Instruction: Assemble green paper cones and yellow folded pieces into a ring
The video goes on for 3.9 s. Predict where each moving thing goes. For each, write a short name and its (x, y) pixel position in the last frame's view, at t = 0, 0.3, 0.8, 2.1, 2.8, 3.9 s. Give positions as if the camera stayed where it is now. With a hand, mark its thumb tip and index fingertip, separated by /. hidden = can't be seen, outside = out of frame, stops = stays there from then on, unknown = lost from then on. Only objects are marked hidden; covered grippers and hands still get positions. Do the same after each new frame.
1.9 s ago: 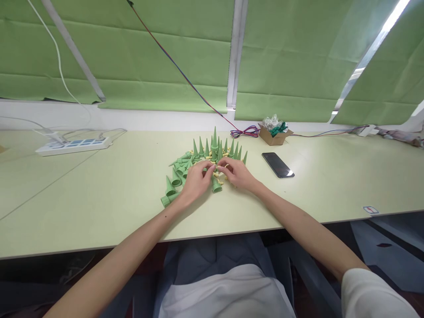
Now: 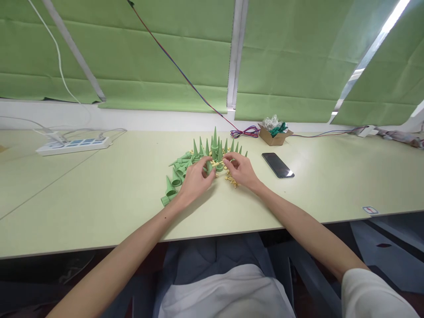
right hand: (223, 160)/(223, 162) (222, 161)/(222, 163) (219, 164)/(218, 165) (220, 164)/(218, 165) (220, 161)/(225, 173) (218, 165)/(220, 170)

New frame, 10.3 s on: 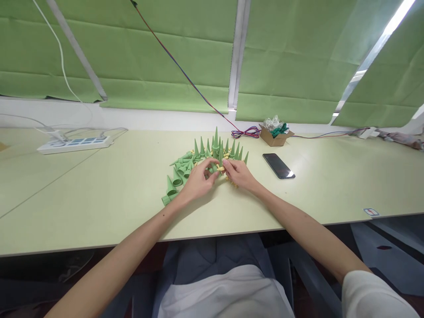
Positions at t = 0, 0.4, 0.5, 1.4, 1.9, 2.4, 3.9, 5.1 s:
green paper cone: (213, 169) (216, 168) (216, 168) (216, 169) (217, 171) (219, 174) (226, 132) (222, 139)
left hand: (220, 172)/(221, 166) (221, 176)/(221, 166) (221, 177)/(221, 166) (220, 174)/(221, 166) (224, 180)/(221, 159) (224, 183)/(223, 156) (218, 178)/(220, 178) (219, 179)/(221, 181)
right hand: (222, 159)/(228, 174) (221, 163)/(224, 177) (221, 163)/(224, 177) (222, 161)/(226, 175) (216, 171)/(219, 171) (219, 171)/(223, 173) (225, 130)/(228, 131) (221, 142)/(222, 142)

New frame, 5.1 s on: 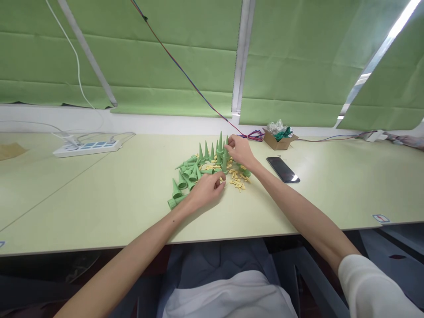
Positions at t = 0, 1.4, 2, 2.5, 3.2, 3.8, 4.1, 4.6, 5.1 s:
left hand: (223, 182)/(226, 184) (215, 179)/(218, 178) (215, 178)/(215, 180) (216, 178)/(214, 180) (220, 179)/(223, 171) (208, 180)/(211, 176) (206, 178)/(212, 178) (216, 174)/(219, 172) (214, 169)/(219, 169)
right hand: (226, 146)/(227, 146) (230, 183)/(229, 182) (230, 179)/(229, 181) (231, 180)/(231, 183) (233, 175)/(232, 179) (232, 173)/(231, 177) (237, 171)/(231, 172) (239, 172)/(232, 172) (237, 175)/(232, 176)

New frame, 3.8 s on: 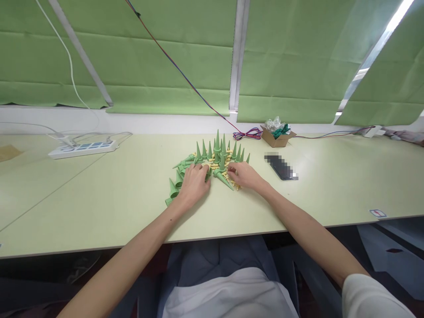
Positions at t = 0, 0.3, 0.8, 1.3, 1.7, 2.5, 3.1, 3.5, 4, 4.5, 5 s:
green paper cone: hidden hidden (210, 174) (208, 171) (208, 170) (210, 164) (213, 174) (214, 176) (214, 178) (215, 179) (212, 167)
left hand: (206, 179)/(209, 174) (204, 177)/(210, 177) (213, 172)/(216, 171) (211, 168)/(216, 168) (212, 168)/(216, 170) (219, 163)/(213, 162) (213, 159)/(216, 162) (214, 160)/(214, 165) (217, 161)/(216, 166) (219, 162)/(217, 166) (221, 169)/(219, 163)
right hand: (230, 172)/(229, 175) (235, 169)/(229, 171) (237, 170)/(230, 170) (235, 173)/(230, 174) (235, 174)/(228, 174) (233, 175)/(229, 175) (232, 175)/(230, 174) (225, 171)/(224, 170) (219, 170)/(220, 170) (219, 170)/(219, 171) (220, 171)/(220, 174)

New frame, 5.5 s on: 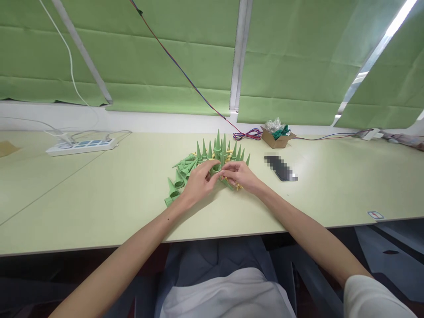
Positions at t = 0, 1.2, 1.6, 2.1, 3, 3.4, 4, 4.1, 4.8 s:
green paper cone: (215, 168) (216, 172) (217, 173) (216, 168) (218, 173) (221, 176) (216, 162) stops
yellow folded paper piece: (221, 173) (221, 166) (220, 168) (220, 166) (221, 164) stops
left hand: (221, 172)/(222, 165) (216, 160)/(214, 174) (219, 165)/(214, 175) (217, 163)/(216, 164) (218, 162)/(214, 185) (221, 166)/(212, 185) (221, 167)/(214, 175) (220, 167)/(214, 175) (218, 168)/(215, 168)
right hand: (219, 172)/(222, 174) (220, 167)/(221, 170) (219, 168)/(221, 172) (219, 165)/(223, 168) (222, 165)/(222, 168) (222, 163)/(223, 167) (223, 159)/(223, 165) (223, 160)/(223, 167) (223, 160)/(228, 170)

